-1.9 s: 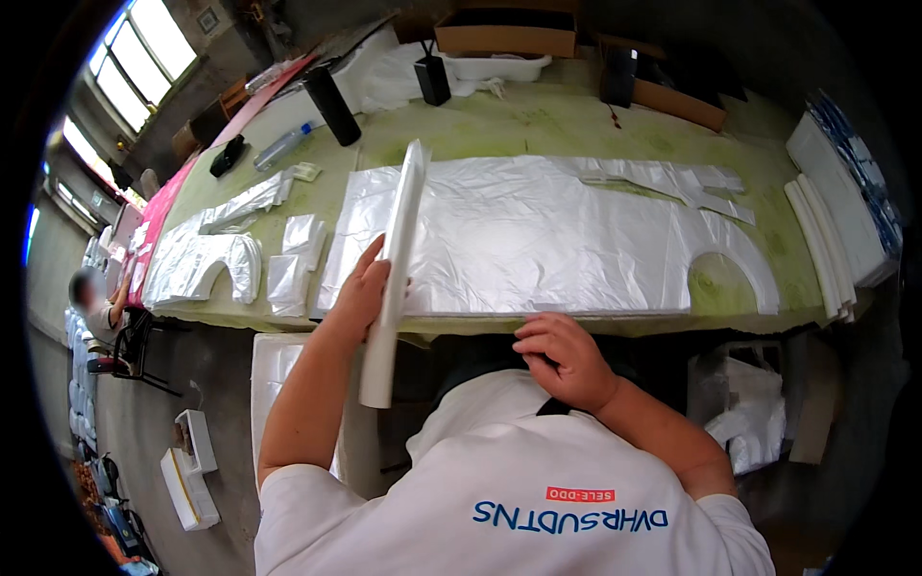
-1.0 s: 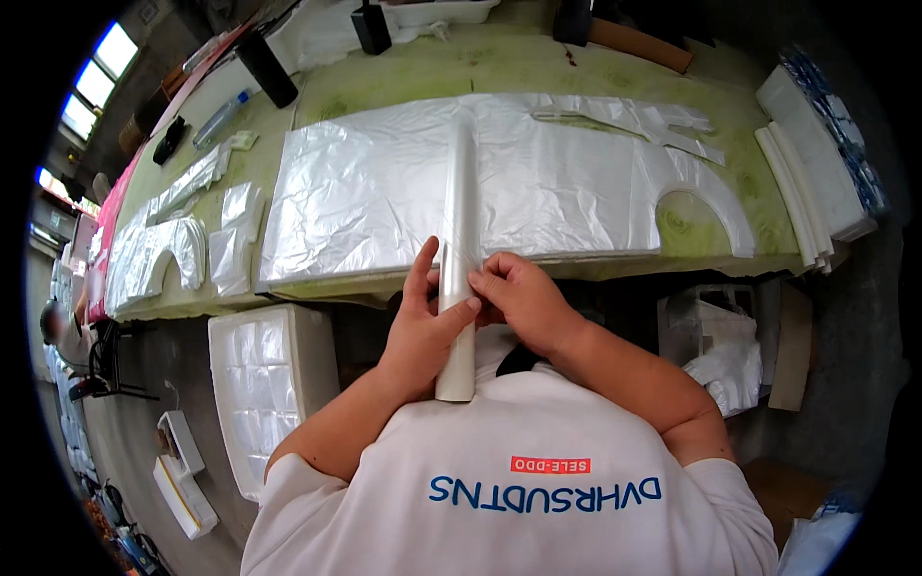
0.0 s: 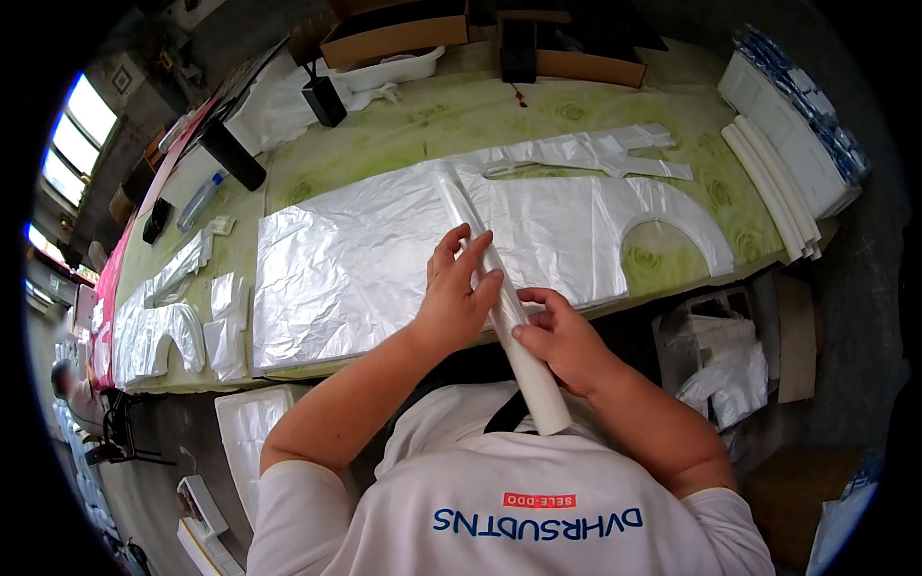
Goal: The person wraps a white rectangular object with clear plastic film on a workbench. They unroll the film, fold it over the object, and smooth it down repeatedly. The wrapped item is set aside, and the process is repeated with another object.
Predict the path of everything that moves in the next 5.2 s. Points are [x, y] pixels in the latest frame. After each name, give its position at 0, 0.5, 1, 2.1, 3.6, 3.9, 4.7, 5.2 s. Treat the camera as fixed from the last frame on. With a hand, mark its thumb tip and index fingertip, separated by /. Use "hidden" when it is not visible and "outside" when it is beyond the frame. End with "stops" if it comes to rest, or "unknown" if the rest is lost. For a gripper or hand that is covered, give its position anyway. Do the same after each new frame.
white rolling tube: [500, 298] [529, 315] [531, 323] [526, 345] [519, 328] [559, 373] [505, 258] [495, 197]
clear plastic film sheet: [487, 274] [509, 287] [505, 290] [496, 318] [476, 269] [455, 261] [444, 276] [445, 274]
left hand: [488, 274]/[485, 236] [416, 196]/[406, 164] [424, 204]/[427, 203] [435, 267]/[428, 249] [414, 195]/[408, 196] [400, 193]/[390, 187] [455, 375]/[481, 303] [450, 348]/[493, 321]
right hand: [515, 331]/[517, 299] [562, 363]/[553, 331] [579, 377]/[566, 344] [577, 399]/[562, 360] [568, 416]/[570, 365] [635, 478]/[634, 438] [602, 328]/[596, 273] [577, 238]/[564, 197]

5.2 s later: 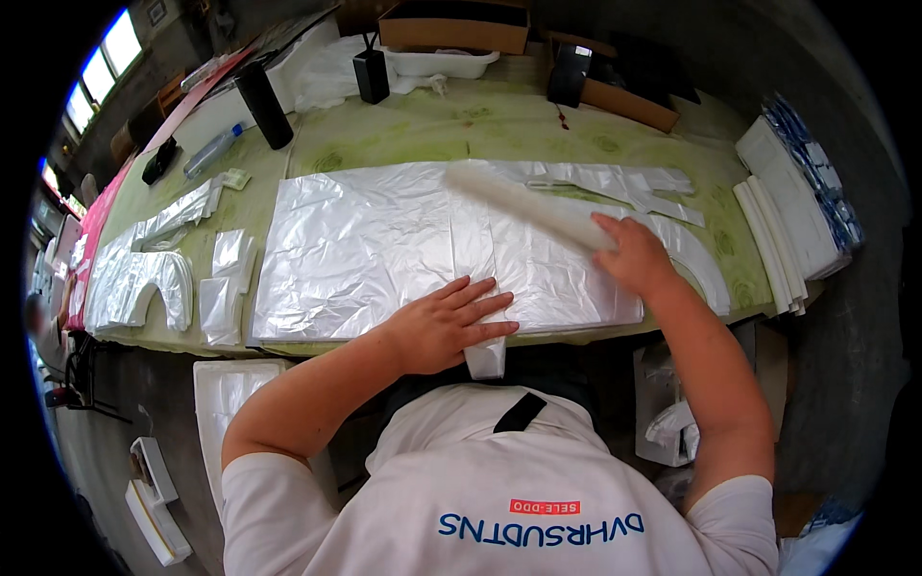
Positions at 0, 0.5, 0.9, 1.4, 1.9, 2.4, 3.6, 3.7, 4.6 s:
white rolling tube: [533, 209] [519, 216] [534, 189] [560, 203] stops
clear plastic film sheet: [475, 274] [477, 275] [474, 277] [467, 300] [469, 270] [482, 287] [496, 299] [499, 299] [482, 375]
left hand: [466, 347]/[515, 327] [464, 346]/[513, 322] [457, 344]/[508, 317] [472, 352]/[471, 282] [468, 304]/[458, 237] [487, 336]/[487, 262] [497, 326]/[506, 273] [501, 329]/[507, 274] [481, 354]/[485, 346]
right hand: [600, 262]/[594, 222] [598, 249]/[588, 210] [597, 238]/[594, 196] [492, 338]/[489, 315] [482, 283]/[490, 268] [495, 313]/[496, 287] [509, 293]/[518, 290] [510, 292]/[518, 276] [502, 350]/[503, 323]

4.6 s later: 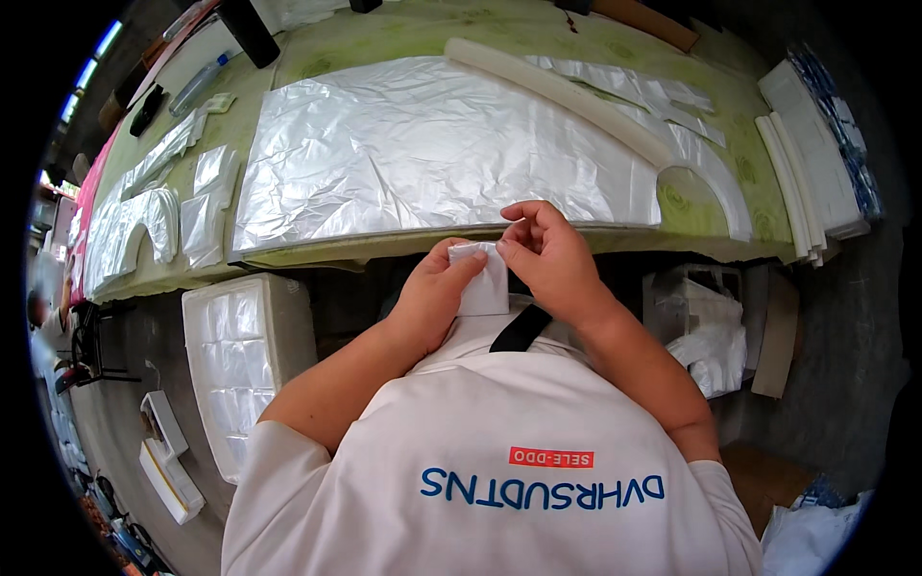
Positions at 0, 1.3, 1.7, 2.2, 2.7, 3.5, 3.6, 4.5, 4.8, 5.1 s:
white rolling tube: [569, 98] [569, 98] [552, 130] [521, 177] [508, 177] [508, 177] [508, 177] [508, 177] [501, 168] [474, 180]
clear plastic film sheet: [480, 278] [212, 177] stops
clear plastic film sheet: [475, 151] [475, 151] [475, 151] [475, 151] [482, 171] [501, 155] [498, 154] [476, 163] [478, 157] [469, 152]
left hand: [478, 253]/[484, 246] [198, 176]/[199, 162] [469, 170]/[477, 134] [547, 183]/[565, 149] [610, 196]/[599, 186] [644, 113]/[627, 107] [643, 108]/[627, 106] [484, 174]/[482, 132] [475, 159]/[479, 117] [498, 145]/[498, 135]
right hand: [502, 248]/[504, 219] [575, 202]/[578, 185] [607, 220]/[612, 178] [548, 268]/[556, 227] [599, 278]/[599, 262] [634, 166]/[635, 122] [635, 165]/[638, 119] [612, 189]/[613, 161] [500, 251]/[495, 216] [530, 204]/[530, 179]

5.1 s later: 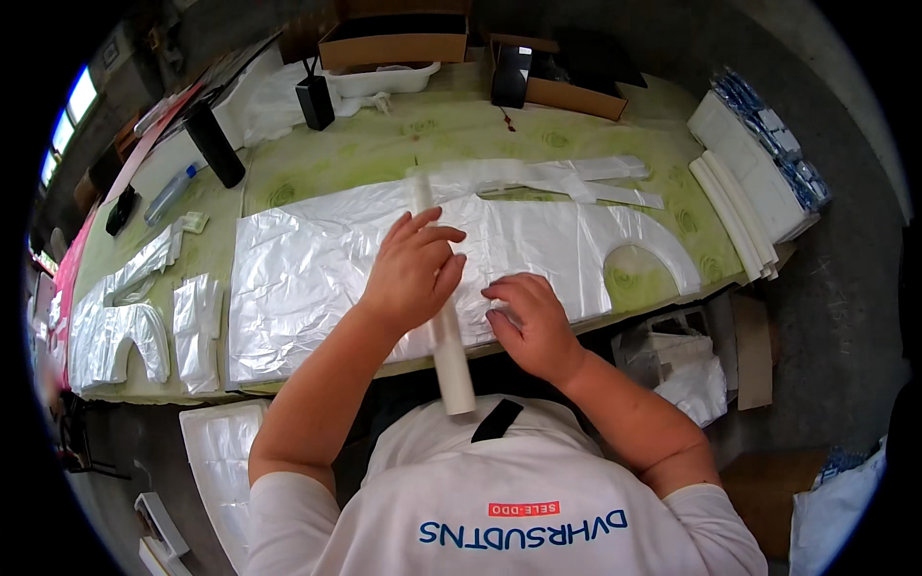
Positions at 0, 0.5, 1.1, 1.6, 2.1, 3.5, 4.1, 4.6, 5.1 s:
white rolling tube: [438, 295] [395, 306] [398, 305] [398, 301] [353, 308] [254, 319] [323, 315] [462, 307] [485, 320]
clear plastic film sheet: [429, 266] [388, 272] [393, 272] [394, 268] [352, 272] [254, 286] [317, 282] [436, 285] [455, 311]
left hand: [457, 270]/[455, 259] [410, 318]/[411, 273] [410, 319]/[411, 276] [376, 292]/[369, 262] [356, 318]/[347, 285] [272, 311]/[251, 268] [338, 296]/[317, 247] [460, 269]/[450, 232] [402, 229]/[390, 214]
right hand: [492, 320]/[489, 299] [436, 211]/[440, 181] [550, 220]/[553, 191] [390, 334]/[371, 303] [447, 371]/[436, 362] [471, 392]/[462, 385] [462, 398]/[448, 373] [489, 382]/[490, 320] [548, 417]/[538, 356]

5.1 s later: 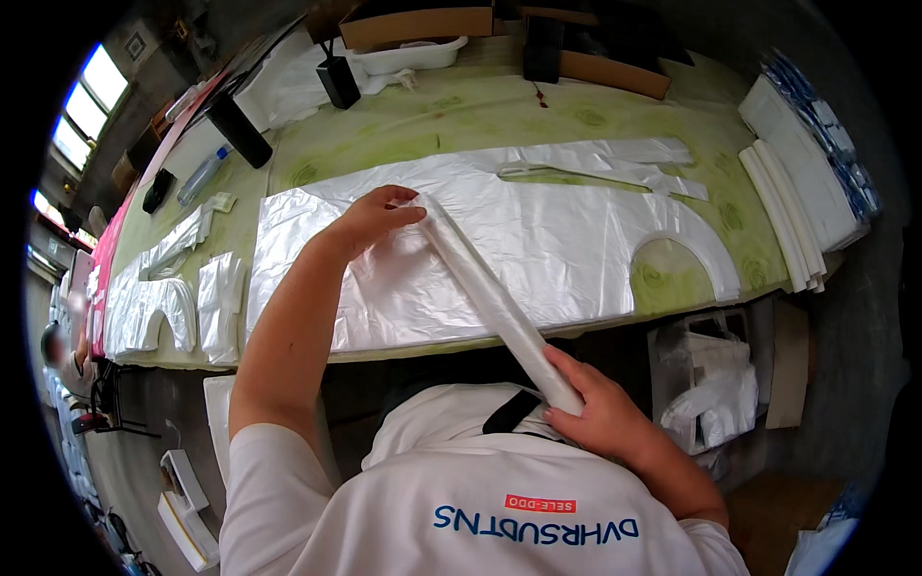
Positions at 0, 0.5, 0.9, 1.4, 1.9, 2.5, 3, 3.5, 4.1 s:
white rolling tube: [498, 308] [494, 300] [567, 383] [628, 361] [529, 201] [562, 196] stops
clear plastic film sheet: [486, 291] [485, 284] [490, 282] [480, 279] [476, 300] [471, 303] [472, 262] [484, 283] [499, 299]
left hand: [420, 209]/[412, 192] [434, 192]/[426, 190] [427, 207]/[417, 204] [486, 318]/[486, 237] [480, 345]/[519, 316] [464, 341]/[485, 298] [460, 312]/[442, 246] [490, 339]/[496, 262] [464, 300]/[473, 277]
right hand: [552, 418]/[550, 351] [532, 404]/[549, 327] [627, 490]/[633, 439] [647, 449]/[660, 405] [600, 251]/[598, 207] [491, 330]/[481, 317] [484, 286]/[498, 277] [494, 308]/[507, 272] [520, 319]/[511, 286]

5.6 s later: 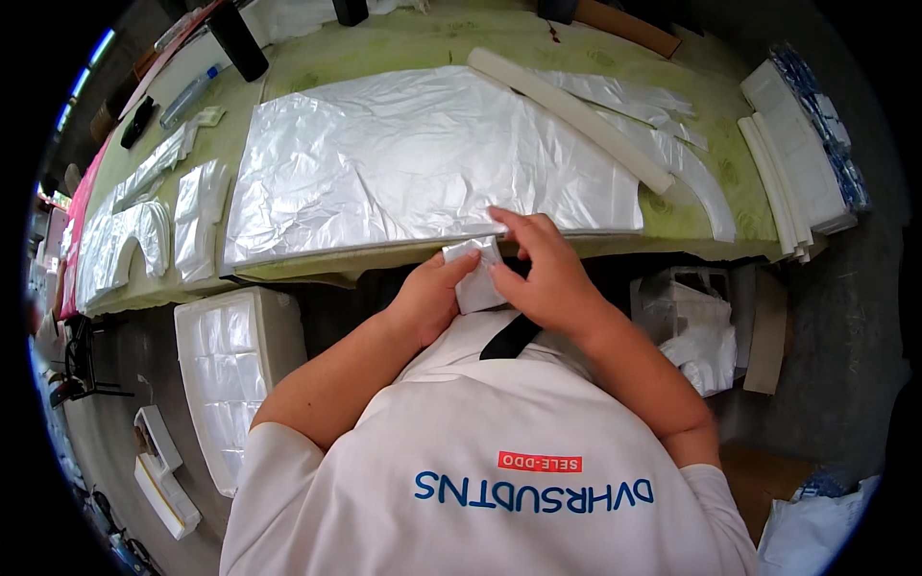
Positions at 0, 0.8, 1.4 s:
clear plastic film sheet: [477, 275] [454, 239] [461, 244]
left hand: [475, 248]/[491, 249] [431, 222]/[449, 214] [385, 206]/[394, 200]
right hand: [499, 264]/[496, 218] [477, 271]/[484, 214] [500, 257]/[507, 248]

